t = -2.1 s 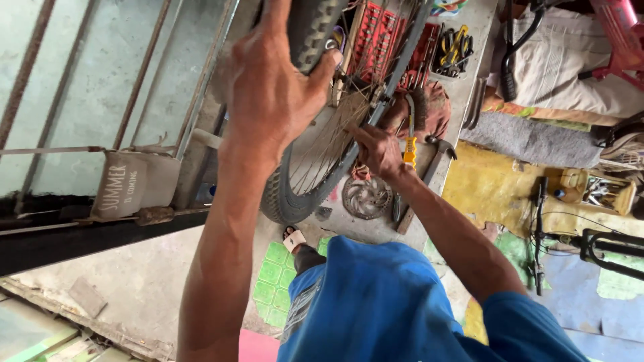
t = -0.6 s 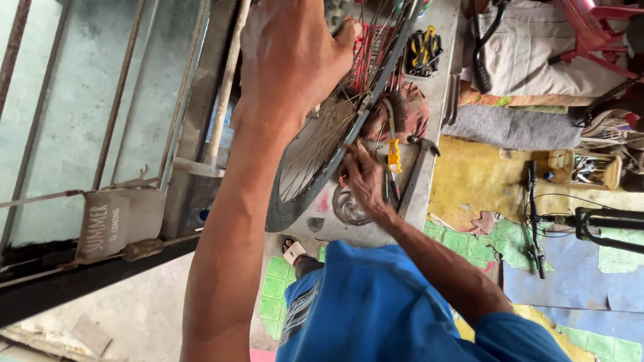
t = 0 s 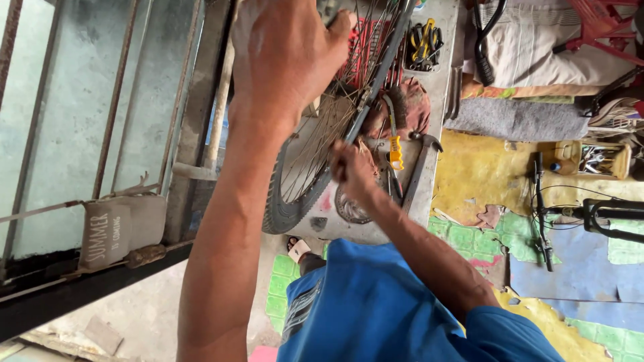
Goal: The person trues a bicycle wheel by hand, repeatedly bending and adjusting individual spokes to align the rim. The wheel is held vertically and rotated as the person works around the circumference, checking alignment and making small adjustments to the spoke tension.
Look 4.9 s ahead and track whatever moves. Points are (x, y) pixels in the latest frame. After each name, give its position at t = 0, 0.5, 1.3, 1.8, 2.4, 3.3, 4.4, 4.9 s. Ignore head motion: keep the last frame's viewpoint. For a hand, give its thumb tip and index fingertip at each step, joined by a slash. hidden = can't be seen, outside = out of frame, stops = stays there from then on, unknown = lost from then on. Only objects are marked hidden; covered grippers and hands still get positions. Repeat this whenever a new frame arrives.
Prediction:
bicycle wheel with black knobby tire: (337, 97) (328, 95) (325, 100) (324, 102) (330, 101) (337, 90) (339, 92) (333, 89)
left hand: (346, 15)/outside (324, 1)/(300, 6) (320, 17)/(293, 17) (320, 19)/(288, 5) (323, 18)/outside (324, 16)/outside (326, 23)/outside (321, 23)/outside
right hand: (339, 147)/(332, 166) (327, 186)/(322, 172) (318, 191)/(300, 179) (326, 192)/(308, 181) (340, 164)/(322, 151) (345, 130)/(349, 110) (353, 124)/(347, 132) (342, 128)/(333, 131)

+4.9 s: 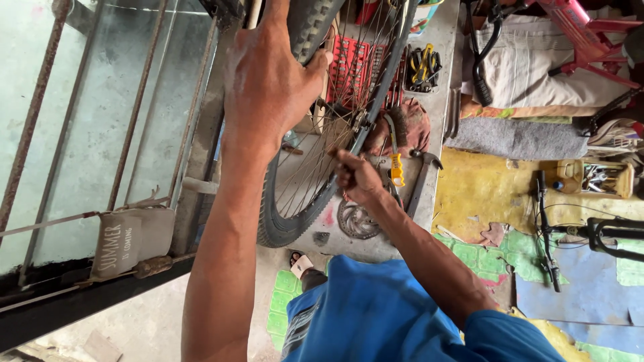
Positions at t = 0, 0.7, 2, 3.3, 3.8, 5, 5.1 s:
left hand: (324, 54)/outside (337, 56)/outside (332, 59)/outside (321, 50)/(282, 5) (327, 58)/(295, 2) (347, 57)/outside (350, 55)/outside
right hand: (345, 146)/(336, 149) (350, 142)/(353, 151) (350, 156)/(345, 140) (326, 193)/(303, 166) (299, 194)/(289, 174) (336, 172)/(323, 149) (316, 195)/(303, 172)

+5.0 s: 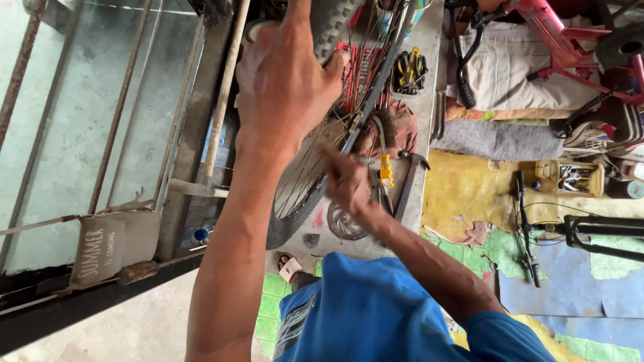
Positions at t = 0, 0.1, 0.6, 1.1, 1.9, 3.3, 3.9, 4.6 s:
left hand: (340, 56)/outside (343, 54)/outside (335, 54)/outside (327, 53)/outside (331, 50)/outside (319, 55)/outside (323, 53)/outside (324, 45)/outside
right hand: (327, 172)/(314, 148) (307, 195)/(294, 172) (311, 190)/(289, 172) (319, 168)/(309, 153) (306, 186)/(298, 181) (339, 175)/(331, 156) (347, 164)/(341, 153) (342, 153)/(344, 136)

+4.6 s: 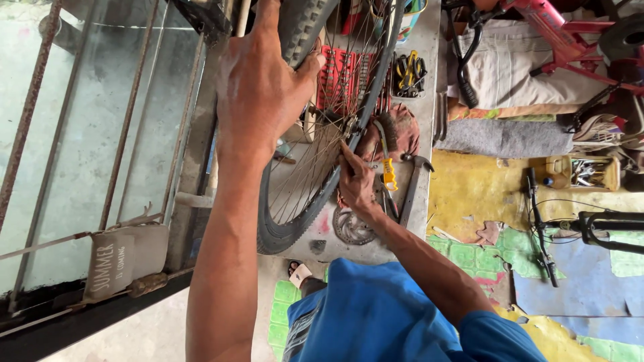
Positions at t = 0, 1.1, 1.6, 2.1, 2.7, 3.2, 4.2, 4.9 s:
bicycle wheel with black knobby tire: (328, 121) (321, 126) (321, 127) stops
left hand: (315, 58)/outside (305, 74)/(263, 18) (302, 75)/(258, 25) (302, 73)/(250, 18) (295, 76)/(251, 32) (293, 77)/(250, 29) (306, 75)/(263, 29) (301, 81)/(255, 31)
right hand: (344, 159)/(344, 142) (348, 151)/(341, 144) (339, 148)/(335, 142) (336, 157)/(336, 146) (336, 169)/(334, 155) (336, 159)/(334, 145) (335, 170)/(330, 156) (313, 193)/(295, 174)

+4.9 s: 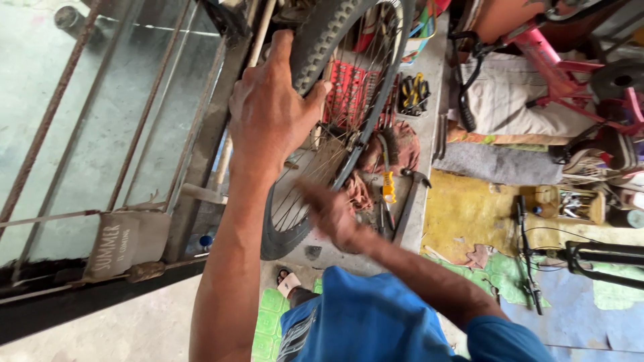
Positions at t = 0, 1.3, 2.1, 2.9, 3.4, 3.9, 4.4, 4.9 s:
bicycle wheel with black knobby tire: (335, 133) (333, 137) (328, 139) (328, 140) (320, 134) (325, 136) stops
left hand: (324, 85)/(288, 35) (323, 101)/(287, 56) (281, 130)/(247, 86) (284, 135)/(248, 92) (272, 119)/(236, 76) (282, 118)/(247, 76) (290, 111)/(257, 67) (289, 107)/(259, 61)
right hand: (317, 196)/(302, 175) (338, 190)/(328, 169) (340, 198)/(337, 190) (331, 169)/(326, 174) (332, 160)/(333, 165) (330, 161)/(330, 168) (338, 165)/(333, 161) (344, 173)/(342, 162)

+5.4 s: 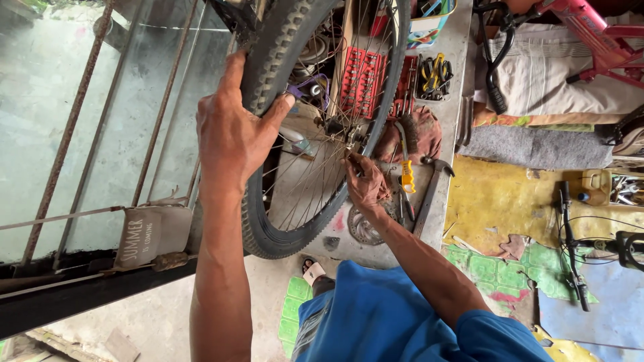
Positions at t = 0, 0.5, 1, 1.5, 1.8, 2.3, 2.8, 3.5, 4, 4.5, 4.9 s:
bicycle wheel with black knobby tire: (328, 126) (327, 127) (327, 128) (328, 129) (325, 128) (326, 129) (325, 128) (323, 127) (325, 126) (290, 121) (277, 115)
left hand: (291, 97)/(254, 52) (291, 99)/(253, 54) (292, 102)/(253, 56) (296, 101)/(259, 56) (295, 100)/(258, 59) (295, 101)/(259, 65) (293, 98)/(259, 60) (291, 96)/(256, 57) (292, 97)/(258, 59) (228, 113)/(195, 82) (199, 118)/(169, 91)
right hand: (343, 155)/(349, 151) (353, 154)/(358, 144) (352, 143)/(353, 144) (349, 144)/(353, 146) (347, 145)/(352, 145) (351, 149)/(350, 149) (352, 154)/(349, 149) (352, 154)/(353, 153) (355, 170)/(353, 160) (378, 200)/(381, 197) (420, 216)/(427, 210)

